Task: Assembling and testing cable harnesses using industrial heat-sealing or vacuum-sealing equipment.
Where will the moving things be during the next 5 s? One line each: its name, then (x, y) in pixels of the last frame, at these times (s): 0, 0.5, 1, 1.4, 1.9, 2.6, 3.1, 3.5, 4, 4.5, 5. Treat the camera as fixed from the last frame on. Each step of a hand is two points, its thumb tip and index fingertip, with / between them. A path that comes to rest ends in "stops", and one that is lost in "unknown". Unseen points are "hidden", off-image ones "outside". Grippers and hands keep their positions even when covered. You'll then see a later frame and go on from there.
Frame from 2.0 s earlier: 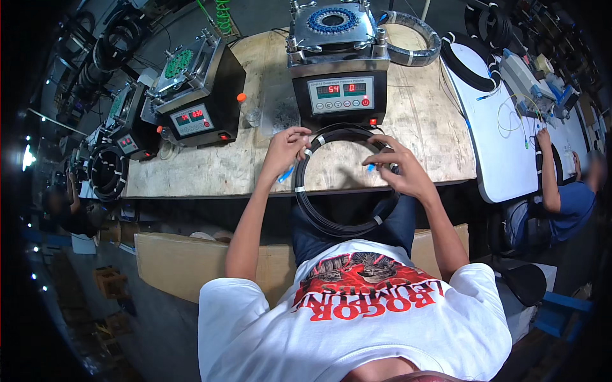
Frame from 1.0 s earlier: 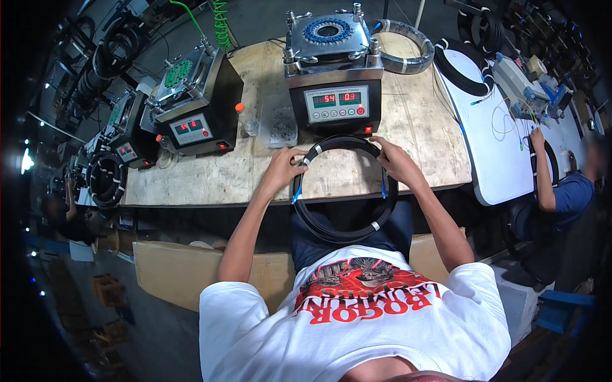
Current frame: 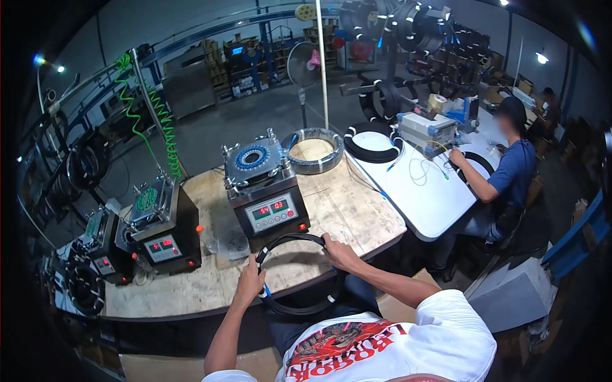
black cable coil with blue connectors: (300, 273) (328, 255) (381, 144) (412, 96) (445, 45) (431, 36) (426, 36) (421, 36) (429, 39) (399, 17) (399, 17)
left hand: (265, 271)/(255, 260) (288, 251)/(280, 238) (350, 126)/(341, 108) (387, 69)/(385, 54) (427, 22)/(422, 12) (416, 21)/(414, 6) (413, 29)/(417, 7) (411, 28)/(415, 9) (416, 29)/(406, 8) (313, 41)/(313, 37) (135, 156)/(143, 150)
right hand: (325, 251)/(326, 240) (360, 227)/(361, 213) (413, 129)/(417, 109) (438, 95)/(439, 76) (461, 39)/(462, 31) (443, 32)/(441, 27) (435, 33)/(439, 25) (435, 29)/(437, 29) (444, 33)/(457, 25) (373, 23)/(371, 19) (174, 134)/(167, 135)

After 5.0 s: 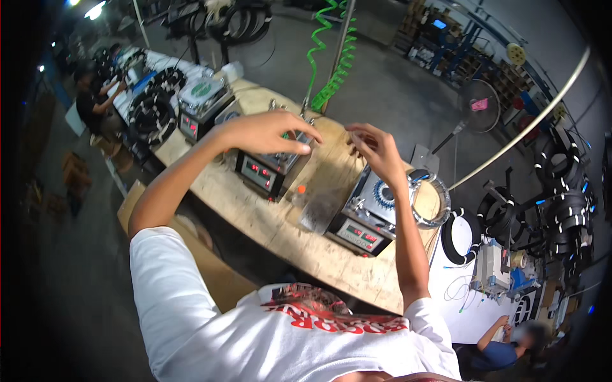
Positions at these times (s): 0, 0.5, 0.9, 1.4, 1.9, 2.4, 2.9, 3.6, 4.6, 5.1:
black cable coil with blue connectors: (153, 119) (153, 119) (153, 119) (153, 119) (164, 123) (154, 122) (150, 102) (190, 113) (197, 111) (181, 108)
left hand: (311, 149)/(321, 137) (190, 150)/(195, 143) (155, 146)/(160, 143) (145, 129)/(148, 128) (155, 109)/(153, 99) (152, 107)/(149, 104) (126, 100)/(129, 99) (173, 93)/(181, 96) (203, 71)/(208, 66) (182, 89)/(184, 85)
right hand: (358, 139)/(350, 128) (237, 136)/(229, 131) (189, 133)/(184, 129) (176, 127)/(173, 123) (179, 127)/(177, 123) (178, 156)/(182, 156) (172, 102)/(178, 104) (203, 109)/(214, 111) (216, 68)/(225, 64) (186, 91)/(190, 88)

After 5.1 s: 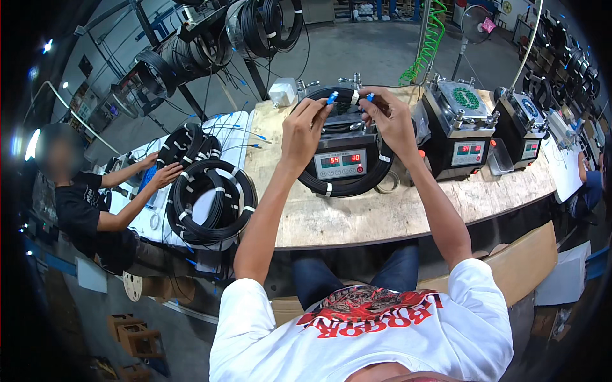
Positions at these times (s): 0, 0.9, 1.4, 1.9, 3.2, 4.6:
left hand: (328, 108)/(325, 103) (345, 121)/(345, 117) (344, 124)/(343, 125) (347, 120)/(346, 114) (329, 124)/(329, 122) (305, 60)/(310, 60)
right hand: (361, 102)/(360, 96) (352, 114)/(353, 113) (389, 90)/(390, 97) (368, 109)/(363, 101) (503, 165)/(504, 166) (342, 58)/(340, 57)

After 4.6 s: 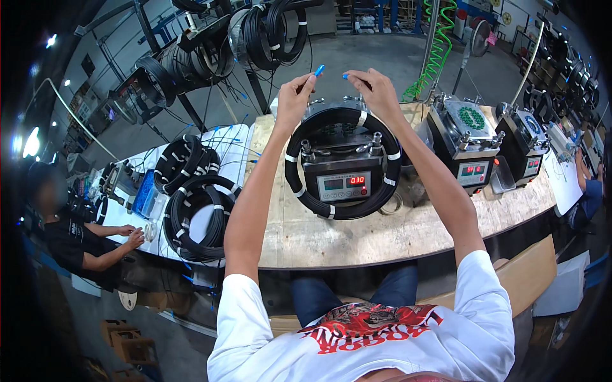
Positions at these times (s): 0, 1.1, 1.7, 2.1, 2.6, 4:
left hand: (314, 77)/(319, 76) (322, 106)/(321, 104) (321, 104)/(316, 106) (323, 106)/(321, 107) (321, 106)/(325, 106) (306, 109)/(308, 111)
right hand: (352, 77)/(350, 74) (349, 106)/(347, 101) (348, 107)/(344, 104) (350, 115)/(348, 104) (351, 112)/(342, 105) (349, 110)/(346, 99)

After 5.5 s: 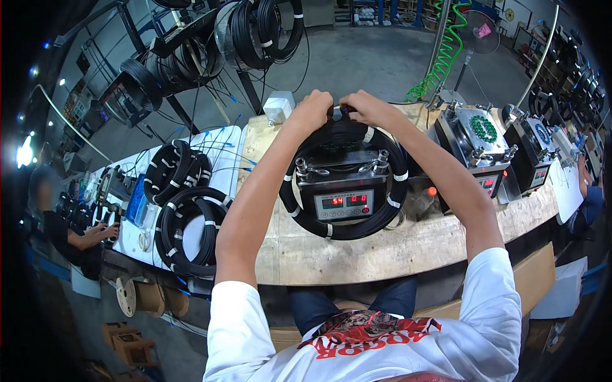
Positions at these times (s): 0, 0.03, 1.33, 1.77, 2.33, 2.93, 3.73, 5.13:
left hand: (324, 112)/(328, 110) (323, 112)/(327, 109) (324, 112)/(326, 109) (319, 116)/(330, 111) (326, 118)/(338, 100) (331, 119)/(339, 106) (329, 120)/(338, 108) (331, 86)/(325, 92)
right hand: (352, 116)/(344, 110) (351, 116)/(343, 109) (353, 115)/(347, 108) (344, 101)/(361, 100) (374, 95)/(371, 92) (367, 90)/(372, 91) (370, 88)/(373, 82) (362, 111)/(367, 90)

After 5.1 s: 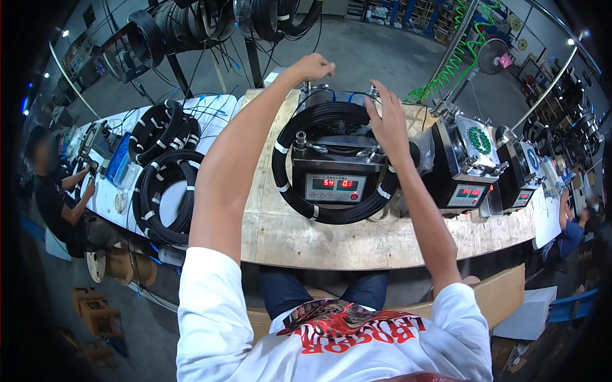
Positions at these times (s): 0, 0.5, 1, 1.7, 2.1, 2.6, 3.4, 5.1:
left hand: (341, 70)/(332, 75) (300, 81)/(299, 86) (292, 73)/(295, 80) (294, 75)/(287, 76) (319, 134)/(317, 128) (293, 142)/(282, 141) (290, 146)/(283, 143) (288, 139)/(280, 127)
right hand: (369, 98)/(378, 80) (372, 104)/(388, 88) (374, 105)/(389, 90) (378, 107)/(388, 92) (385, 114)/(390, 101) (371, 153)/(393, 131) (356, 158)/(388, 132) (394, 155)/(399, 142)

